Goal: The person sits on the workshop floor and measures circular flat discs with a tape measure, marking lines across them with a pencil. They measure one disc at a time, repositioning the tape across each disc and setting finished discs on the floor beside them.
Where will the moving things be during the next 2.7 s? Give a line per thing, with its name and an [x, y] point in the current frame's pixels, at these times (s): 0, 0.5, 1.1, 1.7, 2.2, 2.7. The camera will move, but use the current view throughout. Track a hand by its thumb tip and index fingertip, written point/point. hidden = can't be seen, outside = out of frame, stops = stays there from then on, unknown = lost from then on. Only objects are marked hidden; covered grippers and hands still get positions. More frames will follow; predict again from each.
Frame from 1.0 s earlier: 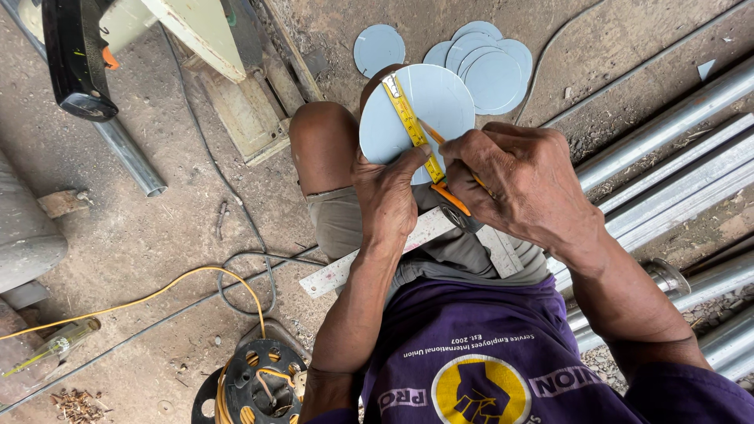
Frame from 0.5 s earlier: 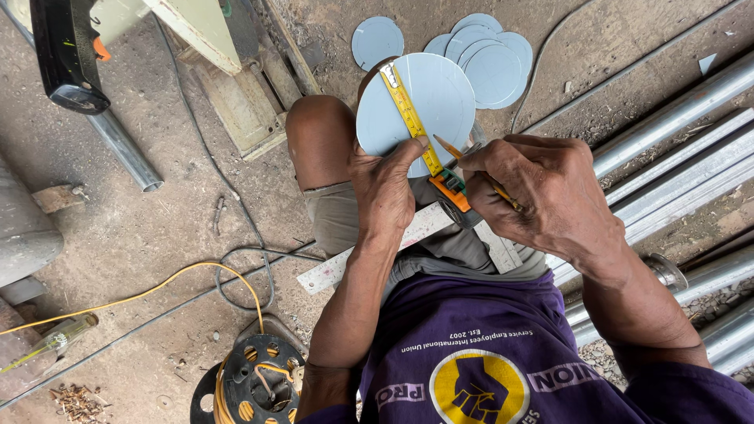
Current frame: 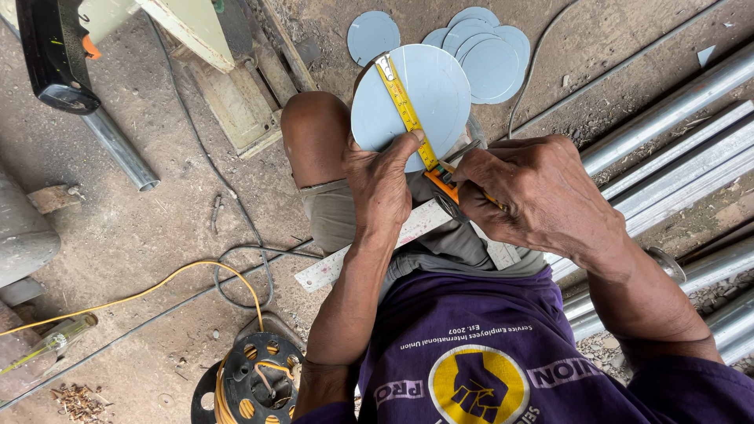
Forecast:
large light-blue disc: [411, 106] [416, 111] [422, 119] [411, 107] [377, 89] [383, 93]
orange and black tape measure with yellow blade: [445, 184] [449, 191] [457, 197] [464, 169] [554, 147] [554, 149]
orange pencil: [477, 186] [469, 164] [457, 86] [499, 139] [560, 99] [558, 112]
left hand: [419, 138]/[411, 132] [423, 142]/[417, 138] [430, 148]/[421, 129] [396, 120]/[392, 104] [315, 116]/[357, 85] [371, 127]/[380, 100]
right hand: [477, 188]/[474, 183] [472, 168]/[461, 159] [446, 89]/[451, 97] [479, 174]/[486, 157] [587, 118]/[570, 111] [587, 126]/[569, 121]

